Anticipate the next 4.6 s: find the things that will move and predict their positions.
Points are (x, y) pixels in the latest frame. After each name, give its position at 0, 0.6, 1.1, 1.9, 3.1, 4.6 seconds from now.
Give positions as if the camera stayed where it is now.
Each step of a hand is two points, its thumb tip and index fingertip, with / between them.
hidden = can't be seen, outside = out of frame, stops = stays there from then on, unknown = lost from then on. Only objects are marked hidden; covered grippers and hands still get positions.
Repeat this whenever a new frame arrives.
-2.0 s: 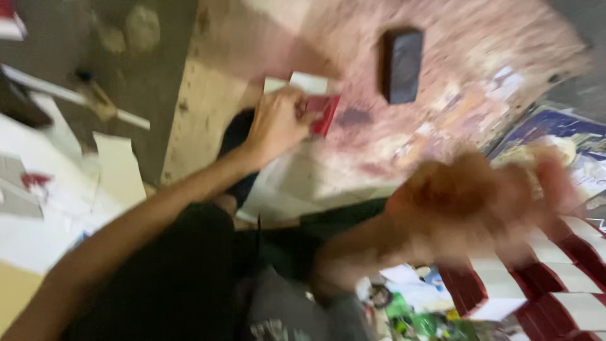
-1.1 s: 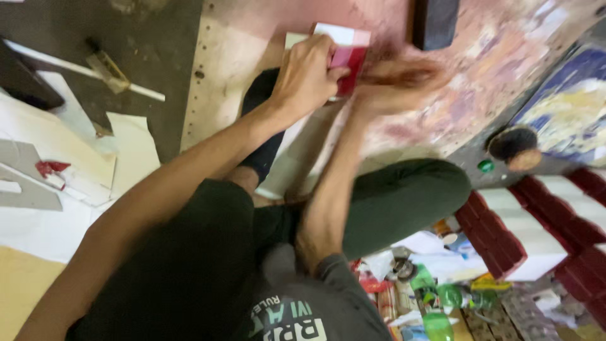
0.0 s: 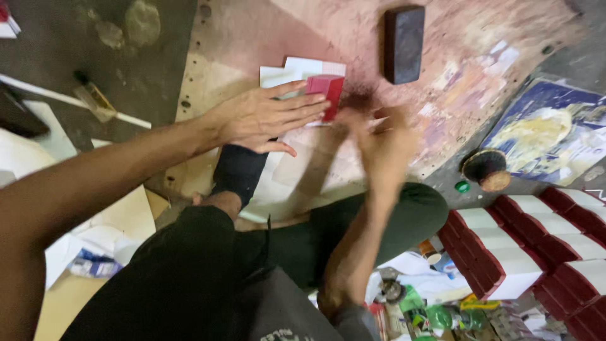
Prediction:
dark rectangular block: (404, 45) (404, 45) (349, 85) (353, 102) (410, 56) (410, 56)
stack of red and white carton blanks: (309, 90) (307, 91) (305, 86) (309, 89) (280, 117) (304, 95)
left hand: (289, 153)/(320, 113) (297, 156)/(320, 112) (303, 145)/(315, 106) (291, 133)/(294, 100) (240, 135)/(255, 108) (301, 114)/(296, 93)
right hand: (345, 116)/(367, 112) (386, 64)/(395, 75) (356, 75)/(384, 70) (340, 95)/(368, 80) (289, 146)/(327, 89) (309, 118)/(314, 107)

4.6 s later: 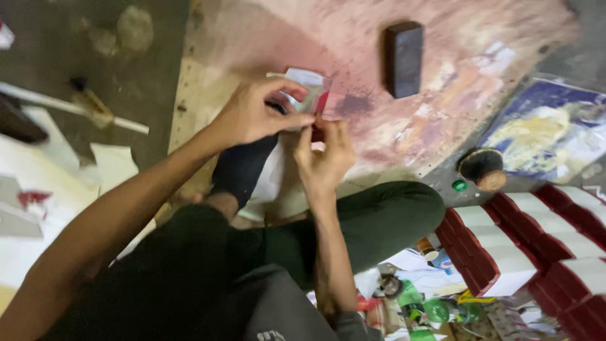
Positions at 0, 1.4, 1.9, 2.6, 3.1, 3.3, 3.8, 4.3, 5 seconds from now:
dark rectangular block: (404, 60) (404, 60) (404, 60) (404, 60) (404, 60) (404, 60) (404, 60) (349, 94) (341, 84)
stack of red and white carton blanks: (299, 97) (304, 100) (307, 97) (311, 96) (288, 89) (305, 94) stops
left hand: (296, 117)/(291, 95) (312, 111)/(300, 98) (317, 103)/(301, 94) (321, 98)/(310, 83) (285, 142)/(318, 117) (284, 161)/(315, 115) (291, 159)/(317, 115) (294, 149)/(307, 108) (284, 148)/(298, 108)
right hand: (305, 119)/(310, 109) (456, 180)/(450, 166) (434, 113)/(442, 94) (368, 87)/(361, 79) (313, 116)/(323, 113) (355, 117)/(377, 100) (397, 84)/(387, 84) (350, 84)/(379, 76) (336, 89)/(351, 80)

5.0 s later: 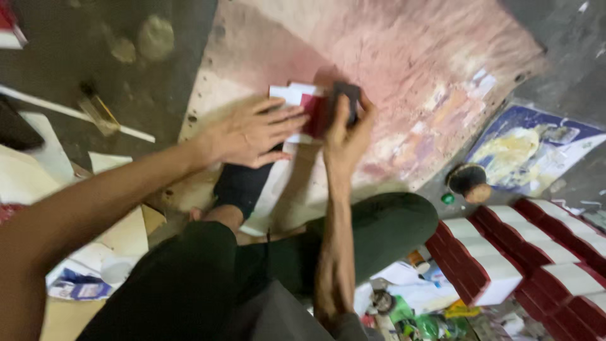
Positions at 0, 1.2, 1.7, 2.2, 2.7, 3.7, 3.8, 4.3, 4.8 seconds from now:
dark rectangular block: (344, 104) (399, 81) stops
stack of red and white carton blanks: (303, 110) outside outside outside hidden hidden hidden hidden hidden
stack of red and white carton blanks: hidden outside outside outside (306, 99) (298, 120) (309, 117) (312, 121) (270, 139)
right hand: (337, 109)/(351, 101) outside outside (340, 38)/(375, 17) (302, 150)/(315, 138) (313, 129)/(318, 113) (315, 128)/(323, 112) (317, 133)/(356, 115) (296, 160)/(306, 120)

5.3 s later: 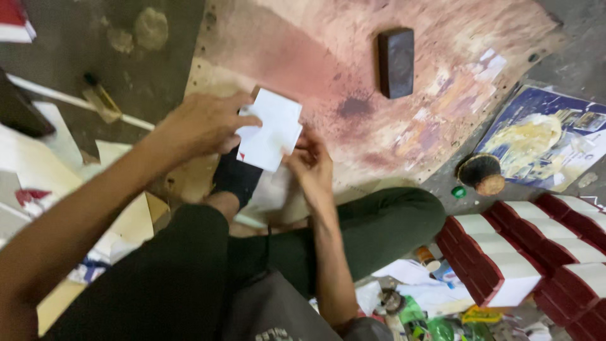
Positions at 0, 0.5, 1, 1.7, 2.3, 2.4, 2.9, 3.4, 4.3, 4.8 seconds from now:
stack of red and white carton blanks: (269, 130) (302, 103) (295, 106) (300, 106) (304, 105) (304, 105) (308, 104) (306, 99) (295, 97) (309, 101)
left hand: (236, 138)/(258, 125) (281, 137)/(290, 102) (291, 115)/(286, 103) (305, 112)/(302, 90) (291, 150)/(320, 120) (294, 149)/(320, 121) (295, 146)/(327, 117) (300, 163)/(330, 119) (292, 139)/(294, 96) (303, 154)/(338, 105)
right hand: (290, 143)/(309, 114) (319, 117)/(326, 114) (306, 124)/(309, 122) (295, 124)/(308, 100) (328, 134)/(339, 107) (355, 122)/(378, 109) (381, 109)/(408, 106) (401, 77)/(419, 73) (317, 115)/(327, 107) (344, 117)/(394, 86)

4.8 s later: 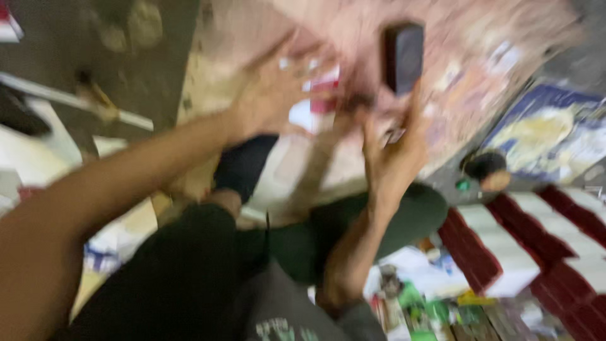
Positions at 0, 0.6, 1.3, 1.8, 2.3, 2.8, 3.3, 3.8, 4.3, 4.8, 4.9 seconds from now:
dark rectangular block: (403, 58) (398, 64) (338, 96) (339, 81) (399, 64) stops
stack of red and white carton blanks: (311, 93) (309, 94) (309, 92) (305, 95) (309, 110) (322, 100) (314, 117) (271, 123) (312, 104) (306, 88) (308, 95)
left hand: (304, 148)/(340, 97) (310, 139)/(330, 84) (297, 140)/(302, 74) (300, 137)/(291, 70) (309, 110)/(312, 93) (306, 109)/(306, 92) (289, 109)/(303, 95) (230, 141)/(258, 121) (273, 132)/(291, 107) (286, 125)/(289, 88) (296, 123)/(293, 97)
right hand: (347, 112)/(400, 80) (372, 65)/(418, 51) (332, 97)/(363, 78) (335, 90)/(357, 65) (322, 115)/(344, 87) (332, 104)/(349, 85) (326, 126)/(337, 113) (287, 161)/(299, 110) (330, 121)/(332, 123) (315, 122)/(322, 116) (303, 121)/(310, 115)

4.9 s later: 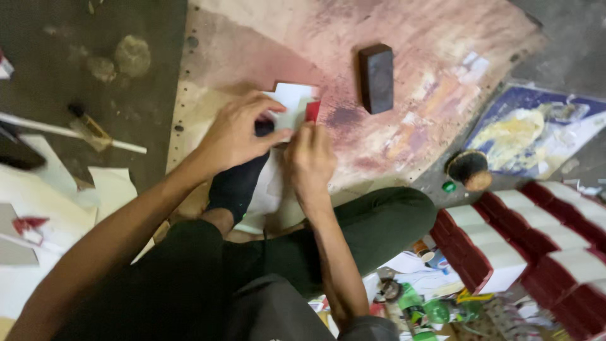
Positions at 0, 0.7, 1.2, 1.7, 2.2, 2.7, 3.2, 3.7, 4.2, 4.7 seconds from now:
stack of red and white carton blanks: (294, 110) (278, 107) (287, 118) (288, 115) (287, 114) (293, 112) (292, 111) (293, 108) (300, 104) (302, 108)
left hand: (283, 137)/(279, 112) (267, 121)/(261, 111) (290, 140)/(282, 129) (292, 132)/(278, 122) (288, 131)/(274, 121) (298, 126)/(292, 114) (300, 123)/(293, 111) (304, 118)/(292, 102) (312, 114)/(300, 95) (312, 114)/(300, 99)
right hand: (290, 134)/(296, 128) (277, 137)/(286, 108) (296, 154)/(303, 126) (279, 147)/(315, 125) (287, 152)/(319, 129) (313, 149)/(318, 115) (368, 128)/(374, 109) (395, 123)/(387, 120) (368, 169)/(369, 163) (277, 158)/(297, 136)

